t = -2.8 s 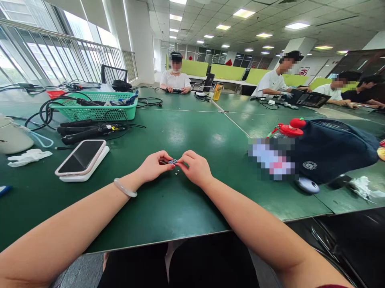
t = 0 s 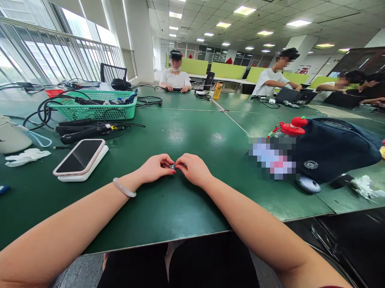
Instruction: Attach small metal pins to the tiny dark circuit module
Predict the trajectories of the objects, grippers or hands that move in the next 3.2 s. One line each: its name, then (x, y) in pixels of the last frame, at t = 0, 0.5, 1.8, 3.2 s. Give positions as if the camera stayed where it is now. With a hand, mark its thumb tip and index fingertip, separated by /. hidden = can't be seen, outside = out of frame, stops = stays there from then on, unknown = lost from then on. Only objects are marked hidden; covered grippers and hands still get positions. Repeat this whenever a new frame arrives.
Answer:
left hand: (176, 173)/(173, 167) (176, 171)/(174, 165) (125, 151)/(128, 150) (173, 165)/(178, 161)

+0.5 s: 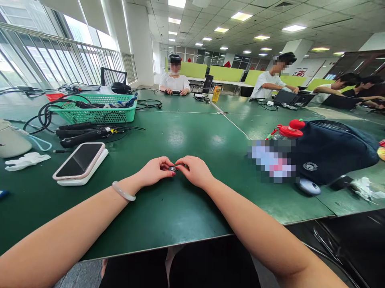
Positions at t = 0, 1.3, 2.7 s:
left hand: (176, 174)/(173, 168) (125, 154)/(128, 152) (173, 167)/(177, 164)

